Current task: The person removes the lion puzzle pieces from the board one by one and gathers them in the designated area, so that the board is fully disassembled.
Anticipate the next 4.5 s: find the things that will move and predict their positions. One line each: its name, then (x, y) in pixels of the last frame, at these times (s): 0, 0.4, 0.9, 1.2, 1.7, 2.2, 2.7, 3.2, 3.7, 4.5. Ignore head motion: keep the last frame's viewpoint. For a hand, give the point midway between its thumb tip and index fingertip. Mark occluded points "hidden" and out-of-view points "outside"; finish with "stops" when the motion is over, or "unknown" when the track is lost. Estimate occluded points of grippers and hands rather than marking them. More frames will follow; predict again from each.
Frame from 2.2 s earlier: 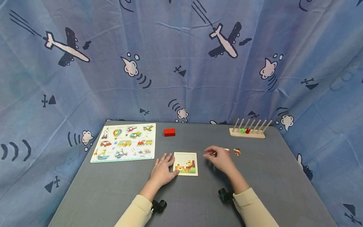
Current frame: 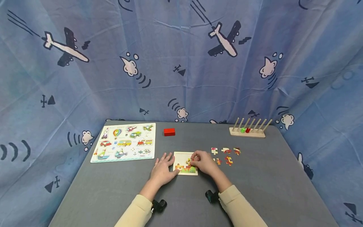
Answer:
yellow and red jigsaw piece: (189, 161) (192, 160) (209, 155) (221, 154) (234, 158) (238, 162) stops
right hand: (196, 161) (199, 157) (216, 153) (228, 152) (242, 154) (246, 160) (243, 156) (230, 151) (211, 155) (191, 162)

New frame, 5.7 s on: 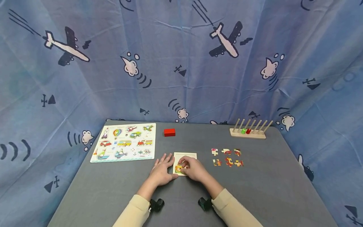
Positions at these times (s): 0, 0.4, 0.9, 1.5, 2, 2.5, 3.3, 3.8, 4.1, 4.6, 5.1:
orange lion corner jigsaw piece: (178, 169) (178, 169) (188, 163) (208, 164) (216, 171) (218, 174) stops
right hand: (186, 167) (185, 167) (194, 161) (214, 161) (222, 167) (224, 171) (223, 162) (208, 159) (200, 162) (191, 167) (190, 170)

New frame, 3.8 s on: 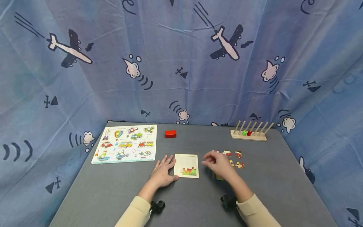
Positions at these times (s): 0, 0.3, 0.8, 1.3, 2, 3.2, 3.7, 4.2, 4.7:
green and orange edge jigsaw piece: (187, 172) (187, 172) (185, 171) (185, 171) (185, 170) (213, 165) (226, 169) (230, 176) (231, 176)
right hand: (209, 161) (201, 163) (192, 168) (191, 171) (190, 169) (220, 163) (233, 166) (237, 172) (238, 170)

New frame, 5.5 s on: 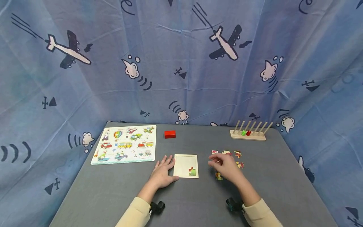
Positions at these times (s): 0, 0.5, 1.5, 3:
green and red corner jigsaw piece: (192, 172) (192, 172) (192, 171) (239, 173)
right hand: (215, 161) (201, 165) (198, 168) (243, 166)

